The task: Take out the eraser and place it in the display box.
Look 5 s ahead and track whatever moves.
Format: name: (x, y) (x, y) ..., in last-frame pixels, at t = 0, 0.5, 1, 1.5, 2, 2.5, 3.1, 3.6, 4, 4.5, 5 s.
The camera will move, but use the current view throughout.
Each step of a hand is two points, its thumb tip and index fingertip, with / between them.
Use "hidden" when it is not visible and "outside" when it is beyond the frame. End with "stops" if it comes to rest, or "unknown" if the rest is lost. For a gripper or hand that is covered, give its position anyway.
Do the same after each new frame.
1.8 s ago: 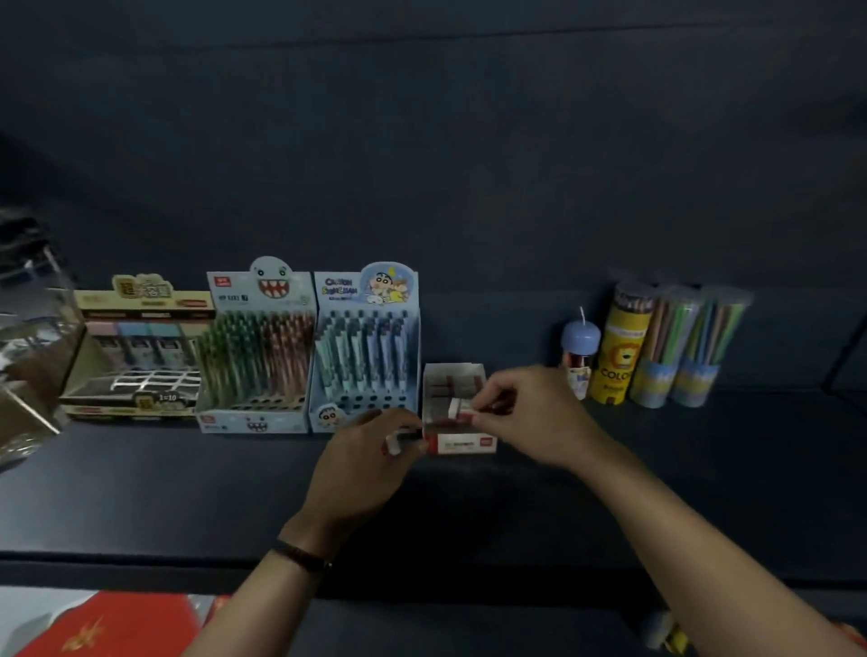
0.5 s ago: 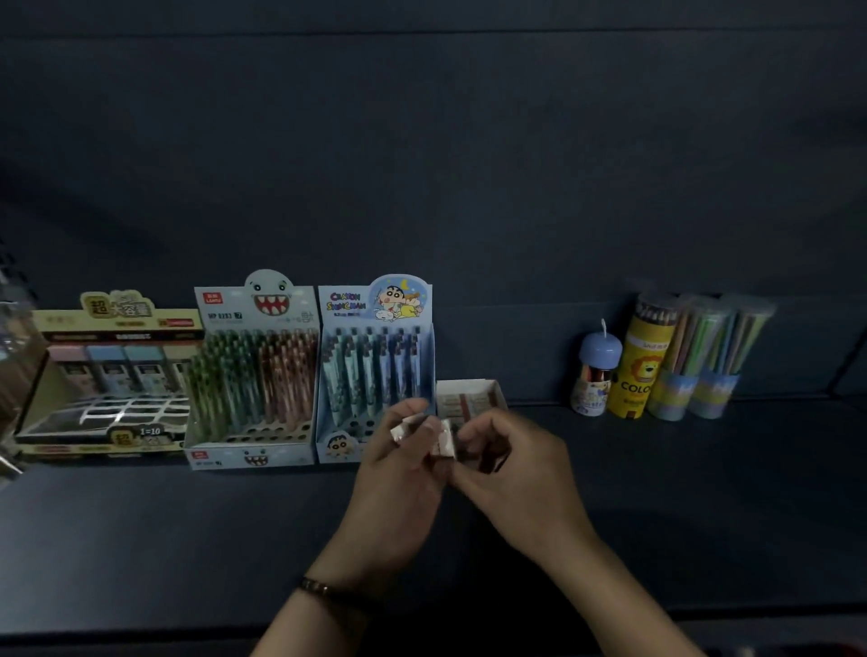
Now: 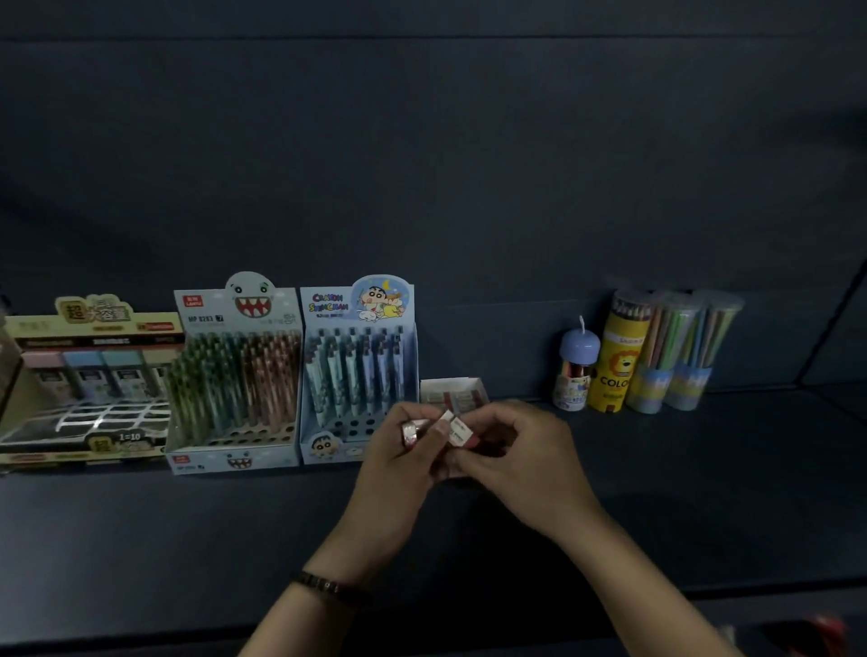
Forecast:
red and white eraser: (458, 431) (475, 438) hidden hidden hidden hidden hidden hidden hidden hidden hidden
red and white eraser: (413, 432) (407, 435) (401, 438) (411, 431) (441, 412) (446, 449) hidden hidden hidden hidden hidden
red and white eraser: hidden hidden hidden (381, 444) (385, 445) (407, 452) (399, 436) (421, 433) (464, 426) (472, 450) hidden
left hand: (442, 423)/(443, 426) (407, 422)/(409, 448) (405, 439)/(419, 417) (413, 439)/(414, 421) (418, 441)/(413, 418) (434, 469)/(427, 438) (396, 437)/(412, 427) (407, 435)/(413, 423) (441, 473)/(446, 450) (434, 472)/(442, 462) (433, 473)/(441, 464)
right hand: (453, 454)/(456, 434) (484, 436)/(482, 432) (489, 441)/(483, 447) (432, 436)/(430, 431) (457, 422)/(453, 410) (455, 447)/(453, 448) (445, 415)/(440, 418) (438, 435)/(436, 435) (476, 428)/(476, 423) (485, 445)/(480, 445) (482, 448)/(474, 451)

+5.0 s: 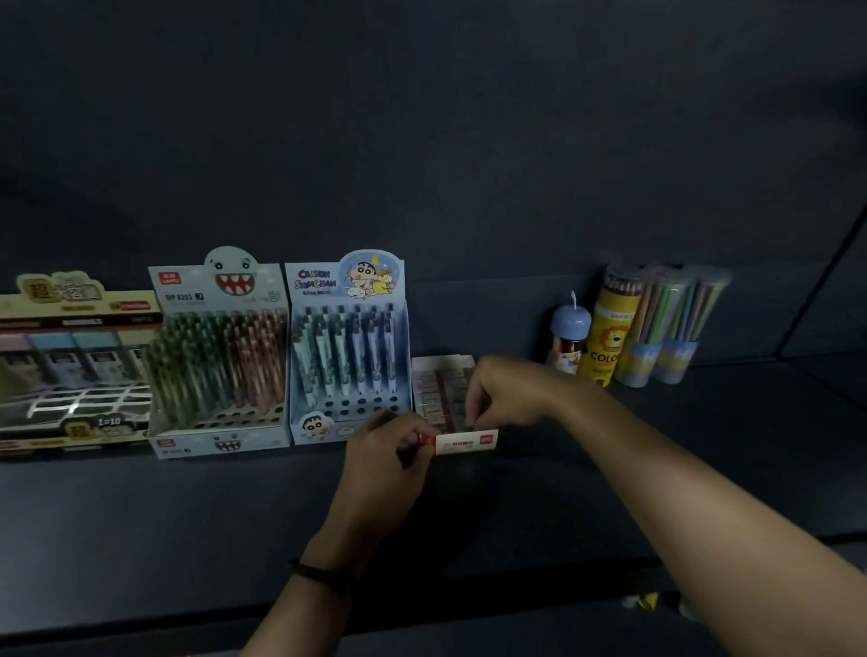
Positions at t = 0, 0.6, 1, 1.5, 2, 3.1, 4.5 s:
left hand: (427, 450)/(436, 441) outside outside unknown
right hand: (476, 424)/(468, 427) outside unknown

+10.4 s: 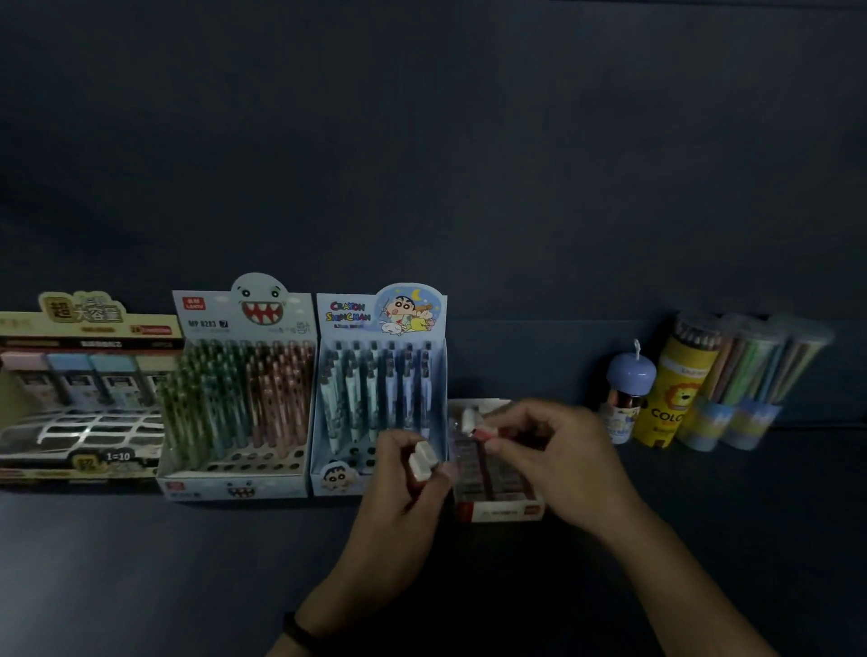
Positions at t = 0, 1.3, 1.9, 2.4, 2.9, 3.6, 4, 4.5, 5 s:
red and white eraser: (427, 455) (437, 443) (483, 408) hidden hidden hidden hidden hidden hidden
red and white eraser: (419, 469) (393, 454) (400, 454) (433, 454) (446, 443) (503, 427) hidden hidden hidden
left hand: (446, 461)/(433, 452) (427, 440)/(434, 448) (429, 445)/(417, 461) (438, 448)/(439, 459) (432, 450)/(434, 441) (491, 504)/(484, 489) (483, 511)/(490, 501) (516, 533)/(515, 528) unknown
right hand: (488, 445)/(486, 428) (458, 466)/(459, 439) (493, 418)/(492, 414) (481, 434)/(472, 427) (468, 431)/(455, 445) (518, 432)/(515, 430) (507, 426)/(502, 436) (579, 501)/(566, 492) unknown

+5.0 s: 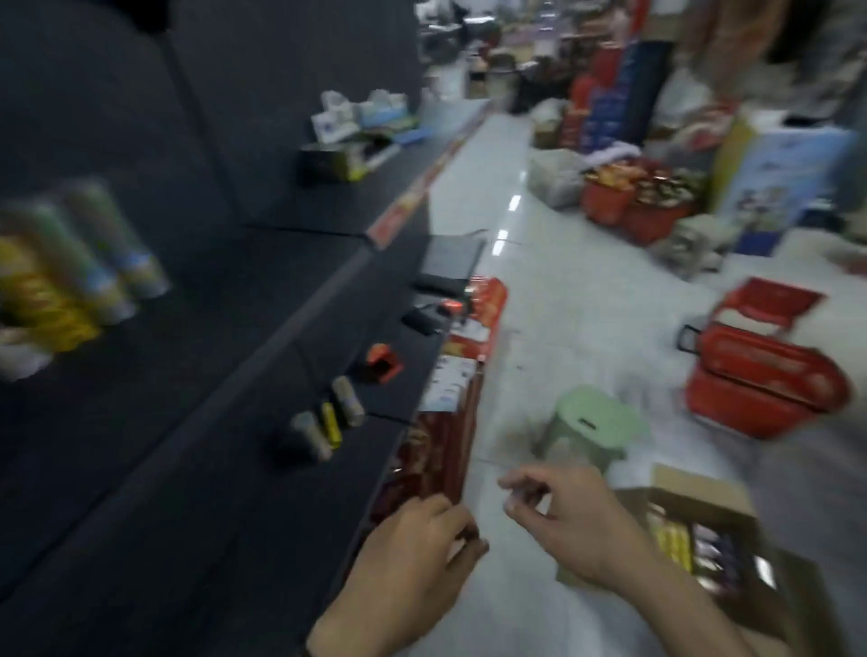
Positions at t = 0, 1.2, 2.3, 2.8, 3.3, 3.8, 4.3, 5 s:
red and white eraser: hidden hidden (703, 508) (709, 424) (548, 450) (254, 474) outside hidden
red and white eraser: hidden hidden hidden hidden (544, 497) (249, 539) outside outside
left hand: (489, 537)/(475, 524) (681, 586)/(684, 565) (700, 504)/(707, 508) (694, 420)/(709, 425) (531, 458)/(547, 466) (233, 485)/(258, 490) outside outside
right hand: (505, 501)/(500, 496) (687, 589)/(689, 584) (699, 513)/(700, 507) (721, 435)/(709, 409) (558, 446)/(548, 439) (281, 480)/(254, 448) (21, 456)/outside outside

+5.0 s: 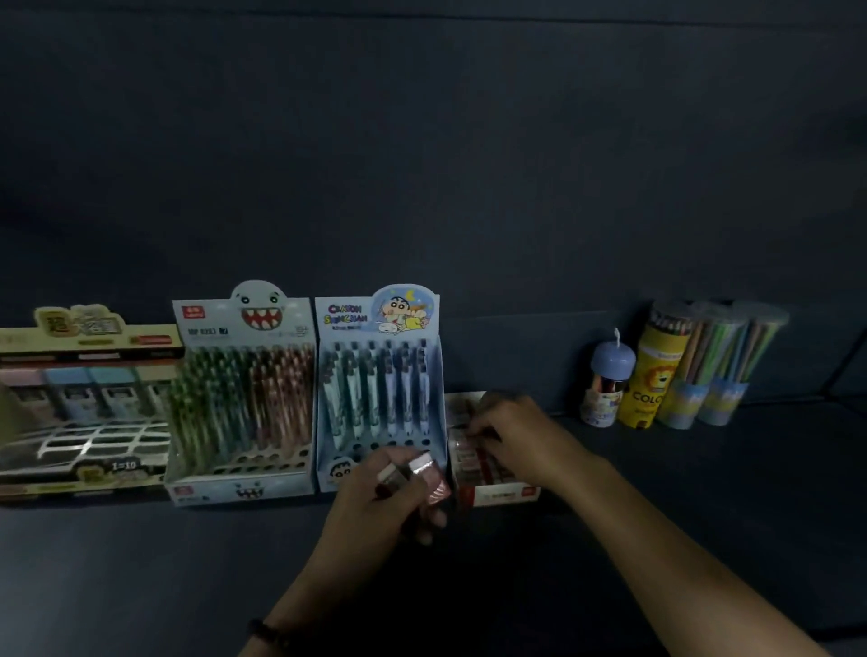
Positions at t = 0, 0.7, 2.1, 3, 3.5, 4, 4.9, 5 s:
red and white eraser: (429, 477) (476, 433) hidden hidden hidden hidden hidden hidden
red and white eraser: (393, 478) hidden (446, 446) (467, 456) hidden hidden hidden hidden
left hand: (428, 471)/(430, 467) (469, 426)/(480, 426) (429, 442)/(438, 432) (481, 503)/(471, 487) (476, 504)/(474, 492) outside unknown
right hand: (476, 437)/(466, 433) (493, 435)/(479, 449) (504, 425)/(500, 438) (475, 447)/(472, 444) (496, 439)/(482, 441) outside unknown

